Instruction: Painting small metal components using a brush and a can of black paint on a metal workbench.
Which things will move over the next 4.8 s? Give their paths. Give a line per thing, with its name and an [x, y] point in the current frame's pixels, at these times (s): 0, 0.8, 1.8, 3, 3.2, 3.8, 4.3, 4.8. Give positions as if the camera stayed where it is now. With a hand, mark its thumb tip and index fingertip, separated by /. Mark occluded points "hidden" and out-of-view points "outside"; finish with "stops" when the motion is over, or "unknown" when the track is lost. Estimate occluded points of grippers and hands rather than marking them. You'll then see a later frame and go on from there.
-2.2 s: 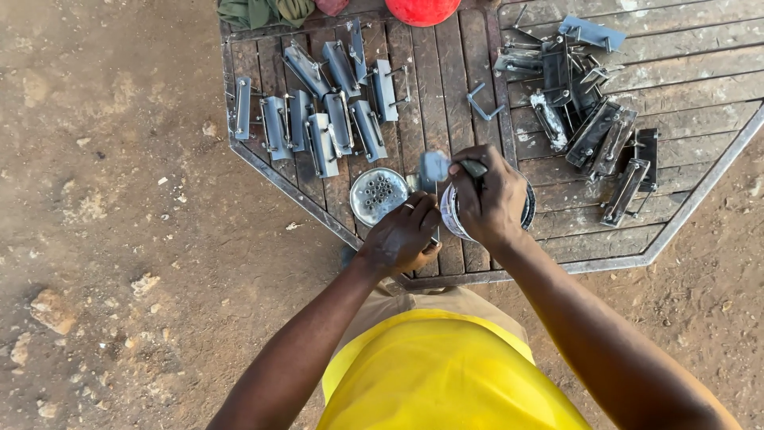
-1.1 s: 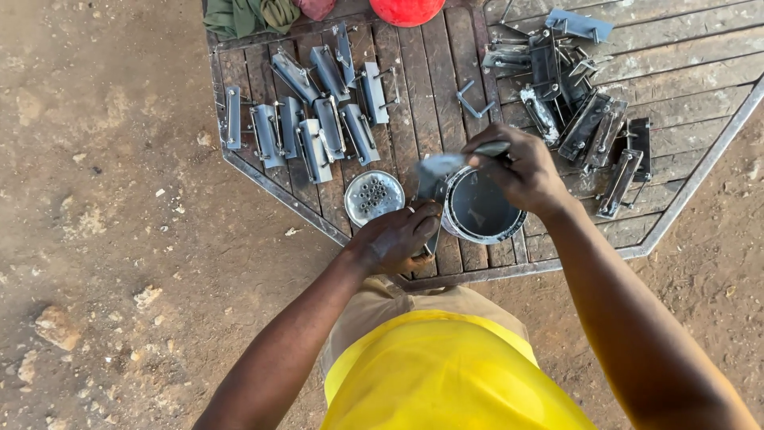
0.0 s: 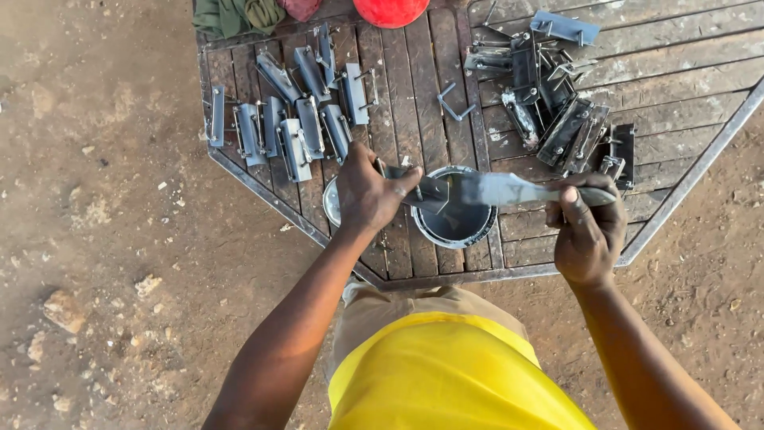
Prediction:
grey paintbrush: [525, 191] [509, 217] [393, 330] [423, 305] [468, 314] [470, 285] [477, 264] [499, 265]
grey metal angle bracket: [412, 188] [418, 185] [357, 224] [392, 209] [395, 201] [395, 185] [386, 182] [398, 190]
left hand: [415, 169]/[375, 162] [415, 168]/[368, 162] [378, 219]/[322, 215] [424, 244]/[392, 218] [423, 231]/[387, 204] [428, 202]/[378, 186] [416, 194]/[366, 183] [426, 216]/[385, 191]
right hand: [570, 189]/[567, 187] [516, 206]/[516, 201] [444, 261]/[451, 268] [454, 265]/[458, 257] [493, 280]/[493, 275] [491, 253]/[491, 251] [499, 238]/[501, 236] [530, 220]/[535, 229]

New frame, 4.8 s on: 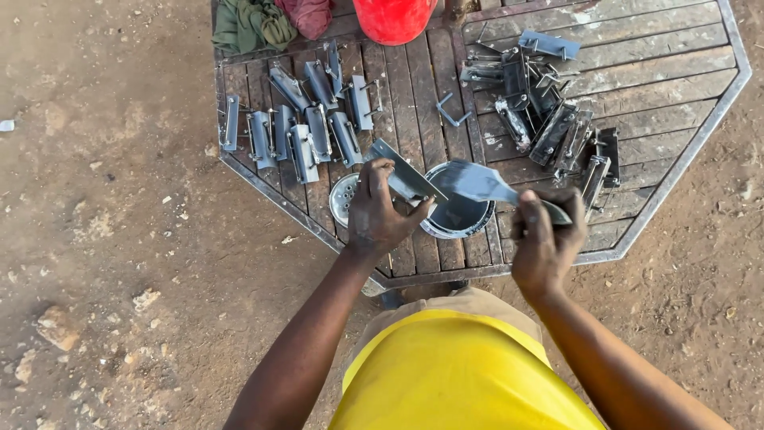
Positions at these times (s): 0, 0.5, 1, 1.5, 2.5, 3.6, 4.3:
grey paintbrush: [504, 192] [444, 192] [496, 176] [480, 186] stops
grey metal angle bracket: [406, 173] [397, 173] [385, 186] [361, 205] [300, 241] [335, 256] [355, 239]
left hand: [431, 198]/[394, 174] [434, 200]/[399, 181] [409, 200]/[368, 179] [379, 203]/[333, 198] [321, 272]/[289, 247] [342, 294]/[309, 250] [361, 276]/[327, 226]
right hand: [527, 193]/[532, 200] [452, 182]/[460, 188] [509, 182]/[514, 185] [500, 192]/[510, 202] [393, 231]/[398, 229] [402, 235]/[391, 229] [414, 224]/[405, 219]

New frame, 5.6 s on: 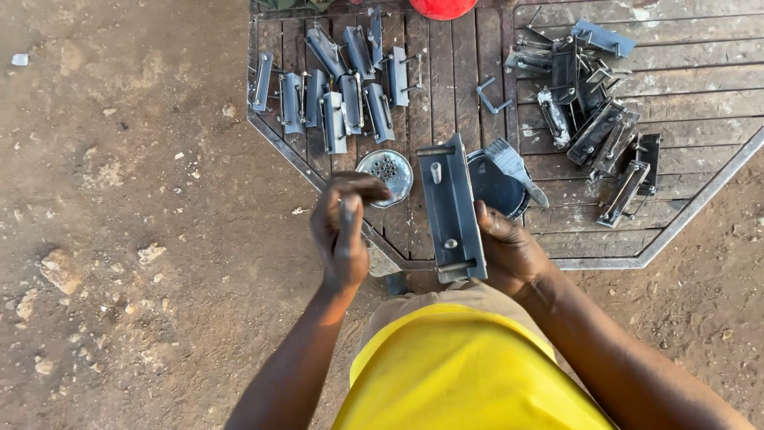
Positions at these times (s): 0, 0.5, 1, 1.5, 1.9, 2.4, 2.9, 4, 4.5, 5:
grey metal angle bracket: [452, 209] [416, 239] [367, 254] [336, 263] [325, 263] [328, 256] [334, 246] [380, 240] [388, 252] [386, 255]
metal clamp plate with two long bolts: [460, 209] [402, 247] [355, 263] [325, 274] [314, 274] [322, 266] [322, 254] [364, 244] [371, 253] [369, 256]
small steel nut: hidden hidden hidden hidden hidden [388, 169] [356, 204] [413, 202] [426, 213] [425, 219]
left hand: [355, 201]/[375, 182] [383, 224]/[388, 232] [332, 254]/[344, 230] [311, 259]/[325, 248] [301, 261]/[316, 245] [310, 254]/[316, 254] [315, 235]/[324, 230] [358, 225]/[369, 220] [370, 232]/[382, 225] [369, 234]/[381, 231]
right hand: [476, 212]/[459, 220] [445, 226]/[375, 246] [404, 235]/[373, 281] [395, 183]/[396, 162] [392, 178]/[393, 172] [393, 161]/[389, 163] [360, 209]/[354, 194] [413, 209]/[408, 197] [431, 194]/[428, 247] [422, 229]/[422, 214]

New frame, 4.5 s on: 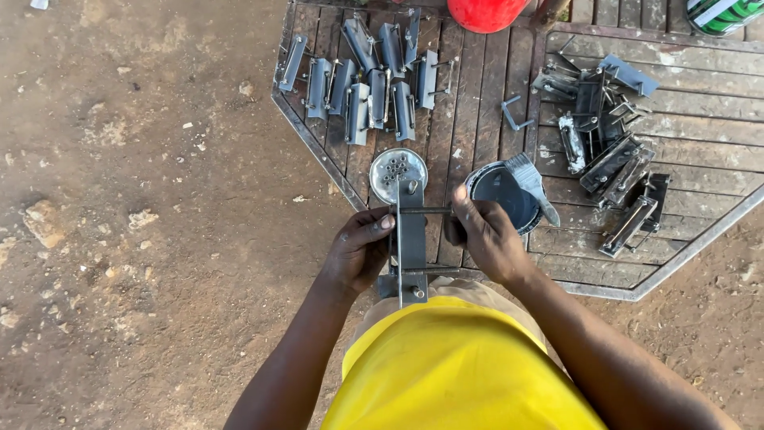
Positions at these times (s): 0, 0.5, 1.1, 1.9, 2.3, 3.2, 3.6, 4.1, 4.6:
grey metal angle bracket: [411, 242] [410, 245] [412, 240] [417, 235] [418, 241] [391, 219] stops
metal clamp plate with two long bolts: [394, 241] [392, 243] [395, 238] [403, 238] [400, 240] [373, 221] stops
small steel nut: [455, 209] [455, 214] [455, 208] [455, 206] [450, 207] [420, 181] [417, 177] [419, 179] [422, 182]
left hand: [397, 220]/[409, 215] [396, 221]/[408, 221] [396, 214]/[403, 220] [403, 217]/[413, 216] [398, 219]/[412, 218] [368, 200]/[380, 198] stops
right hand: [465, 191]/[450, 244] [450, 223]/[451, 209] [462, 190]/[451, 232] [458, 198]/[456, 218] [455, 206]/[453, 214] [439, 229]/[429, 209] [440, 231]/[423, 217] [442, 235]/[436, 219] [443, 232]/[436, 241]

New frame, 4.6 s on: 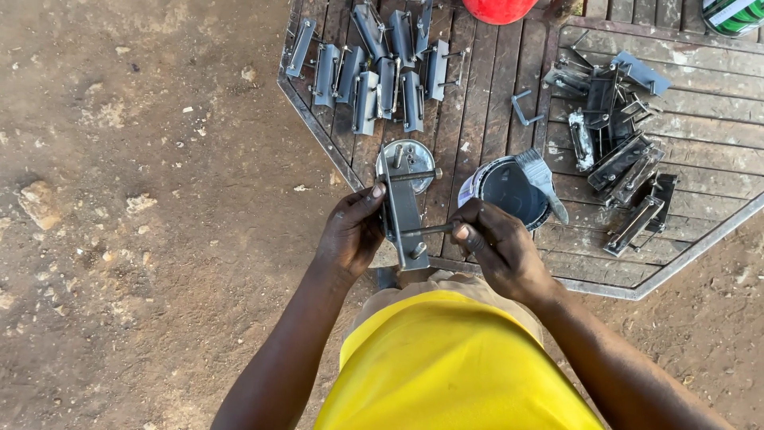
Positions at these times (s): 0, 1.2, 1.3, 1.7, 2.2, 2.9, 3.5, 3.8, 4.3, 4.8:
grey metal angle bracket: [405, 213] [401, 211] [402, 215] [391, 215] [388, 221] [385, 252] [362, 253] [354, 239] [361, 224] [368, 228]
metal clamp plate with two long bolts: [386, 211] [383, 211] [384, 214] [374, 217] [371, 222] [369, 254] [351, 251] [336, 237] [342, 226] [347, 229]
small steel nut: [438, 173] [430, 172] [433, 177] [422, 180] [417, 184] [405, 211] [375, 213] [360, 203] hidden hidden
small steel nut: [456, 227] [448, 226] [444, 232] [432, 231] [425, 236] [427, 258] [402, 275] hidden hidden hidden
small steel nut: hidden hidden hidden hidden hidden hidden hidden [411, 167] [390, 192] [400, 198]
left hand: [382, 188]/[394, 191] [380, 190]/[390, 189] [380, 192]/[391, 192] [370, 196]/[382, 196] [366, 201]/[378, 202] [365, 237]/[378, 239] [359, 239]/[361, 244] [355, 234]/[347, 236] [365, 228]/[346, 218] [366, 233]/[351, 215]
right hand: [460, 225]/[452, 233] [446, 232]/[443, 221] [446, 228]/[440, 243] [441, 209]/[429, 259] [423, 232]/[418, 237] [414, 176]/[421, 178] [416, 171]/[417, 164] [410, 154]/[410, 151] [392, 204]/[391, 184] [396, 209]/[400, 199]

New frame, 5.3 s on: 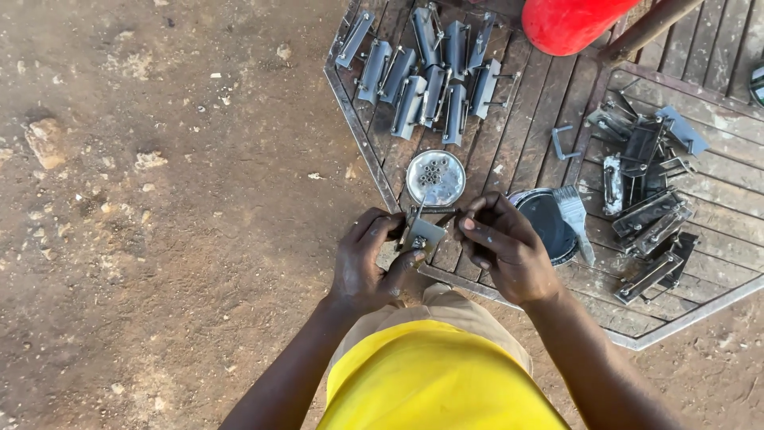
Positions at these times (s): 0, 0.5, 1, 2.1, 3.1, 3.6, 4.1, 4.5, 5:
grey metal angle bracket: [421, 236] [436, 246] [439, 249] [455, 248] [461, 252] stops
metal clamp plate with two long bolts: [399, 233] [412, 241] [415, 243] [431, 239] [437, 239] [438, 245] [435, 243] [439, 241] [441, 241]
small steel nut: [463, 215] [474, 226] [476, 228] [495, 226] [501, 231] [502, 238] [499, 234] [500, 230] [503, 239]
left hand: [423, 250]/[407, 221] [435, 257]/[423, 231] [435, 260]/[428, 231] [456, 260]/[439, 234] [464, 267]/[444, 239] [467, 269]/[453, 240] [464, 268]/[449, 237] [463, 264]/[453, 235] [463, 264]/[462, 230]
right hand: [462, 221]/[466, 214] [469, 234]/[471, 225] [473, 214]/[464, 235] [489, 239]/[498, 216] [489, 238]/[497, 219] [492, 246]/[500, 223] [485, 245]/[494, 218] [503, 232]/[497, 234] [492, 249]/[499, 235]

